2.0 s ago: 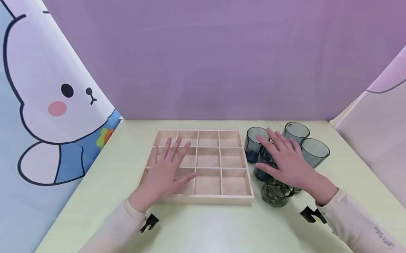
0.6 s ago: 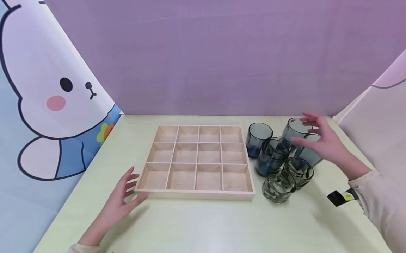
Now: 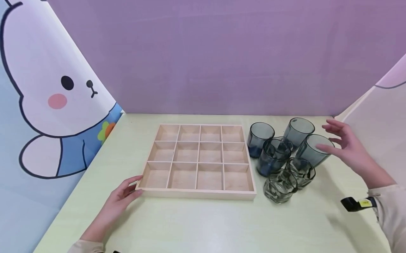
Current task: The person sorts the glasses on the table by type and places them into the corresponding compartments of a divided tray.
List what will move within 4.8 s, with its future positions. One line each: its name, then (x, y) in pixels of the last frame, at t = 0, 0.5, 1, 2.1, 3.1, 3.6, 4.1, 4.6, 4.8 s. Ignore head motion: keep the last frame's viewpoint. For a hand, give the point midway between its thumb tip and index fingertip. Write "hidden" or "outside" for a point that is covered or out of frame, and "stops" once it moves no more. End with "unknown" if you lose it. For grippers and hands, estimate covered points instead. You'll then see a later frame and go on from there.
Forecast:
tall smoky blue glass: (313, 153) (313, 153) (313, 152) (319, 149) (325, 127) (313, 121) (293, 113) (271, 110) (262, 110)
right hand: (322, 133) (323, 144) (319, 147) (323, 143) (333, 118) (319, 109) (297, 101) (272, 98) (263, 98)

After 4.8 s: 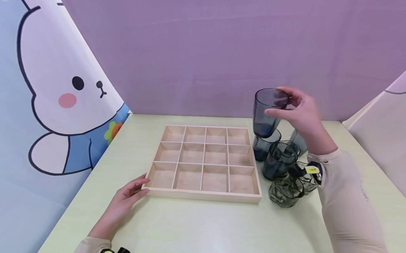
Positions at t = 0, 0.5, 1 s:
tall smoky blue glass: (269, 112) (244, 115) (221, 119)
right hand: (270, 100) (244, 102) (221, 108)

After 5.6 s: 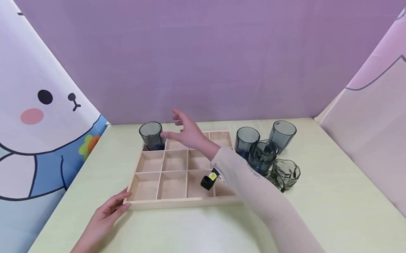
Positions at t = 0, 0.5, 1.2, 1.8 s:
right hand: (166, 120) (174, 126) (211, 120) (245, 114)

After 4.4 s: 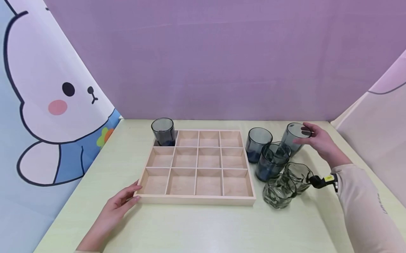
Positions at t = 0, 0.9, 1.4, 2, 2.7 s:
tall smoky blue glass: (295, 138) (295, 139) (294, 139) (297, 130) (298, 116)
right hand: (297, 131) (297, 131) (297, 131) (303, 120) (304, 106)

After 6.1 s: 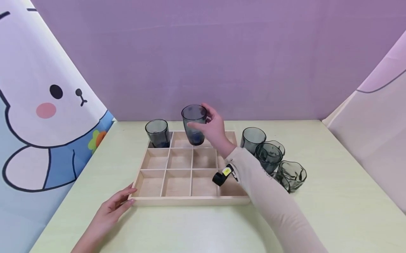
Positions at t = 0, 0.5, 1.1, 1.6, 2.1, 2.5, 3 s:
tall smoky blue glass: (195, 124) (188, 126) (182, 127) (183, 129) stops
right hand: (193, 113) (186, 114) (182, 117) (182, 120) (181, 125) stops

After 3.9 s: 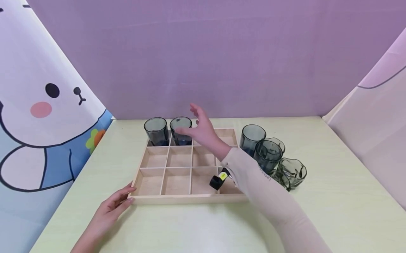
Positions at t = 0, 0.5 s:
right hand: (182, 115) (191, 121)

